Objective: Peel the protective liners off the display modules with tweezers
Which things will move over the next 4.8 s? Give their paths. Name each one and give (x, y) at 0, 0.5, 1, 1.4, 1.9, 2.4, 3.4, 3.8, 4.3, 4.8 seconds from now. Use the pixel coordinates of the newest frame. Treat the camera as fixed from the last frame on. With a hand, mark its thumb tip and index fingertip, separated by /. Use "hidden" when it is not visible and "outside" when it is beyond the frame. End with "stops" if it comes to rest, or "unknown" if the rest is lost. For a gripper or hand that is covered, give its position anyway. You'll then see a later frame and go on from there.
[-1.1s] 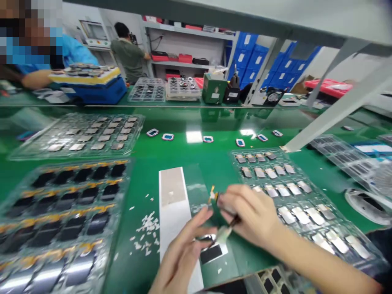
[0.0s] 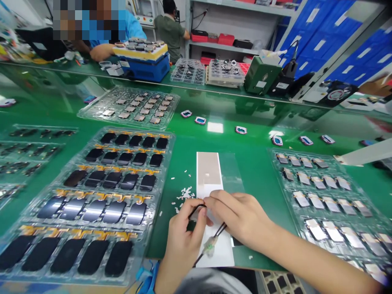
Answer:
black tweezers with taped handle: (211, 243) (206, 179) (224, 191) (228, 202) (228, 203) (233, 174) (287, 218) (282, 216) (280, 216) (275, 209)
display module with orange flex cable: (197, 212) (195, 211) (198, 213) (200, 215) (201, 217) (209, 216) (221, 214) stops
left hand: (202, 208)/(207, 209) (201, 206)/(197, 211) (202, 209)/(198, 210) (202, 211)/(200, 213) (207, 211)/(201, 211) (211, 218)/(217, 216) (218, 204)/(221, 207) (222, 203)/(224, 206) (220, 202)/(223, 205) (224, 204)/(219, 206)
right hand: (213, 207)/(206, 207) (197, 185)/(201, 191) (201, 216)/(208, 214) (205, 209)/(211, 220) (207, 208)/(213, 220) (218, 175)/(218, 181) (263, 210)/(270, 215) (258, 209)/(267, 213) (257, 208)/(264, 212) (259, 205)/(263, 207)

